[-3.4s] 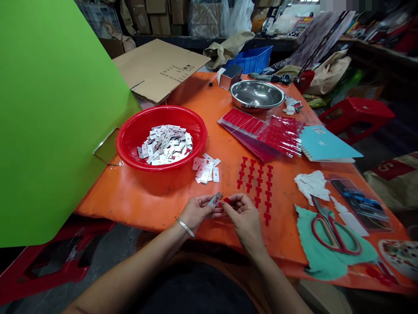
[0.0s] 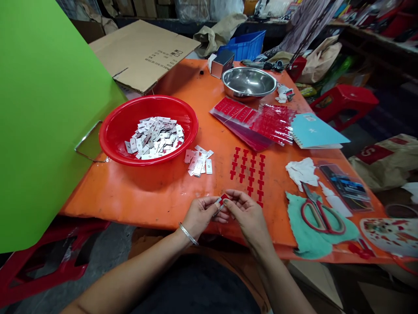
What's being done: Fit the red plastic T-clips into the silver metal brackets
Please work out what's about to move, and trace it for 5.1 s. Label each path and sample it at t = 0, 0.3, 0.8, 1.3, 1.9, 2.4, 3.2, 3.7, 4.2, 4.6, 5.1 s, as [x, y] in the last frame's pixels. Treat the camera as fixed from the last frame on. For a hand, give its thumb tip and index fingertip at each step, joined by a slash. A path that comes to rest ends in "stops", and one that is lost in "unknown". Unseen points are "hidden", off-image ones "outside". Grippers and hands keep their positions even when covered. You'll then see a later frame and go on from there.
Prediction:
silver metal bracket: hidden hidden hidden [203, 187] [231, 171] [231, 169] [236, 167] [202, 193] [203, 195] [217, 188] [220, 188]
red plastic T-clip: [242, 177] [242, 177] [242, 177] [242, 177] [242, 177] [245, 173] [265, 177] [211, 178] [212, 179] [228, 187] [225, 188]
left hand: [227, 202]/[229, 203] [228, 203]/[231, 208] [149, 144]/[153, 138] [204, 185]/[209, 193] [233, 171]/[235, 170] [235, 168]/[233, 168] [237, 170]/[238, 168] [199, 194]/[202, 194] [198, 193]/[201, 196] [225, 194]/[220, 189] [229, 195]/[224, 190]
right hand: [225, 198]/[227, 192] [225, 193]/[221, 198] [198, 173]/[199, 162] [201, 203]/[206, 177] [243, 174]/[242, 177] [245, 173]/[243, 176] [266, 178]/[269, 180] [214, 201]/[212, 183] [215, 199]/[216, 182] [223, 187]/[231, 188] [222, 188]/[228, 189]

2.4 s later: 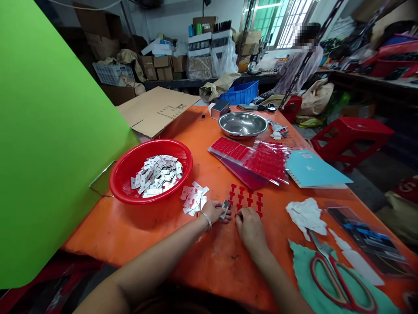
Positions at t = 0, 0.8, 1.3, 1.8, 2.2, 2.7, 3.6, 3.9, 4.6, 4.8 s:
silver metal bracket: [225, 208] [227, 208] [193, 235] [193, 238] [204, 232] [207, 232] [207, 230] [209, 234] [211, 238] [213, 243]
red plastic T-clip: [238, 215] [253, 223] [199, 221] [200, 221] [209, 234] [209, 233] [206, 233] [209, 234] [212, 234] [214, 239]
left hand: [229, 208]/[228, 208] [227, 212]/[229, 210] [190, 236]/[195, 236] [190, 235]/[193, 239] [208, 241]/[209, 233] [212, 242]/[213, 234] [211, 235]/[213, 231] [214, 238]/[216, 235] [215, 243]/[220, 241] [217, 245]/[220, 243]
right hand: [239, 214]/[237, 218] [254, 223]/[260, 225] [203, 247]/[199, 226] [204, 244]/[205, 224] [208, 232]/[218, 233] [208, 233]/[216, 234] [213, 238]/[212, 235] [217, 232]/[219, 233] [215, 233]/[223, 235] [217, 236]/[227, 227]

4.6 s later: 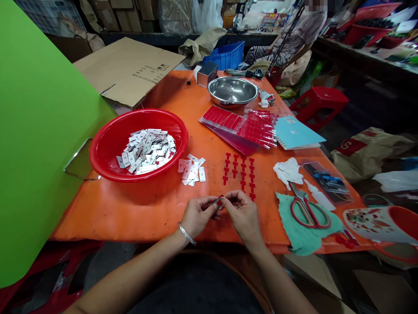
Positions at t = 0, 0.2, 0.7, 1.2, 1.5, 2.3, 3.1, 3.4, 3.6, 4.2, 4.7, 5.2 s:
silver metal bracket: hidden hidden hidden hidden [196, 186] [191, 195] [215, 173] [218, 170] [221, 166] [222, 164] [224, 187] [227, 187]
red plastic T-clip: [225, 180] [225, 180] [225, 180] [225, 180] [225, 180] [225, 180] [225, 180] [226, 179] [226, 178] [238, 183] [229, 190] [230, 191]
left hand: [224, 204]/[225, 202] [225, 205]/[225, 204] [169, 160]/[172, 150] [195, 184]/[199, 184] [199, 186]/[201, 187] [189, 197]/[191, 197] [217, 176]/[216, 176] [223, 169]/[218, 171] [222, 167]/[219, 168] [223, 166]/[221, 167] [231, 193]/[227, 188] [235, 193]/[231, 188]
right hand: [222, 196]/[228, 197] [224, 198]/[229, 190] [232, 186]/[230, 188] [204, 174]/[203, 169] [204, 175]/[203, 167] [202, 199]/[193, 191] [228, 177]/[227, 179] [229, 178]/[226, 178] [228, 178]/[225, 181] [238, 182]/[241, 183] [227, 190]/[232, 189] [229, 190]/[233, 190]

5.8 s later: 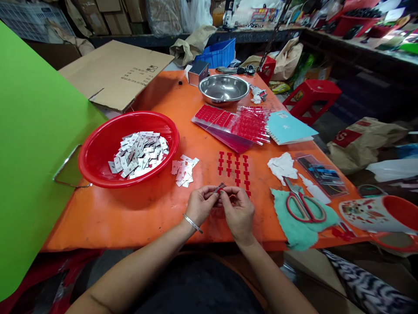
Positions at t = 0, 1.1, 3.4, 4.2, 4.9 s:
red plastic basin of brackets: [129, 149] [129, 149] [77, 262] hidden hidden
silver metal bracket: [219, 188] [221, 196] hidden hidden hidden
left hand: [225, 192]/[223, 190] [227, 198]/[228, 197] [177, 173]/[178, 175] [184, 160]/[186, 156] [202, 192]/[206, 191]
right hand: [224, 192]/[224, 191] [226, 188]/[222, 194] [157, 293]/[158, 282] [220, 221]/[222, 228] [223, 192]/[219, 195]

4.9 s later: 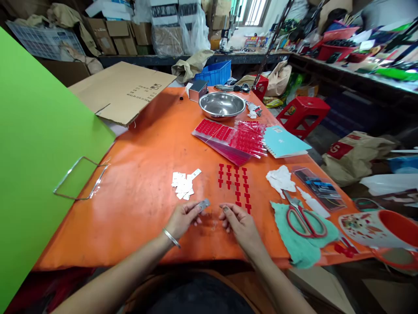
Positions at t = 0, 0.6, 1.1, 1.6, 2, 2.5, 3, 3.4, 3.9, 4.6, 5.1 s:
silver metal bracket: [204, 205] [207, 216] [207, 217] [228, 196] [226, 198] [228, 196] [229, 205] [230, 205] [230, 205] [231, 210] [233, 214]
left hand: [202, 207]/[206, 204] [201, 218]/[206, 218] [202, 217]/[205, 217] [228, 199]/[228, 198] [230, 197]/[228, 196] [234, 198]/[231, 195] [238, 213]/[233, 205] [239, 214]/[235, 205] [238, 211]/[235, 205] [239, 208]/[237, 207] [242, 213]/[241, 211]
right hand: [224, 207]/[220, 210] [214, 218]/[208, 212] [215, 219]/[209, 214] [242, 203]/[240, 205] [241, 204]/[238, 208] [245, 205]/[249, 206] [231, 206]/[238, 205] [232, 208]/[238, 206] [232, 208]/[237, 207] [238, 203]/[239, 204] [240, 206]/[248, 202]

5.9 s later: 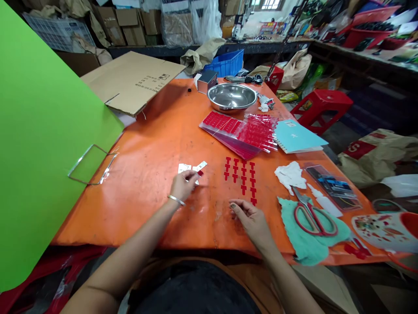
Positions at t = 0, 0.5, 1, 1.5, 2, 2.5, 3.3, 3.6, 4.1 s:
silver metal bracket: [197, 175] [207, 182] [202, 197] stops
red plastic T-clip: [201, 174] [211, 181] [208, 199] stops
silver metal bracket: [201, 166] [201, 166] [201, 166] [203, 164] [217, 200] [227, 224] [242, 198] [241, 197] [241, 201]
red plastic T-clip: [264, 211] [264, 211] [264, 211] [264, 211] [264, 211] [264, 211] [264, 211] [275, 218] [266, 208]
left hand: [201, 175]/[200, 176] [210, 181]/[208, 180] [201, 174]/[201, 174] [203, 165]/[202, 164] [211, 199]/[215, 204] [223, 219]/[224, 222] [249, 198]/[245, 197] [247, 199]/[245, 198] [246, 208]/[244, 199]
right hand: [232, 205]/[229, 202] [229, 205]/[225, 207] [237, 202]/[234, 203] [237, 205]/[234, 205] [223, 204]/[219, 207] [240, 218]/[238, 221] [257, 211]/[254, 215] [266, 215]/[265, 216] [250, 204]/[256, 206]

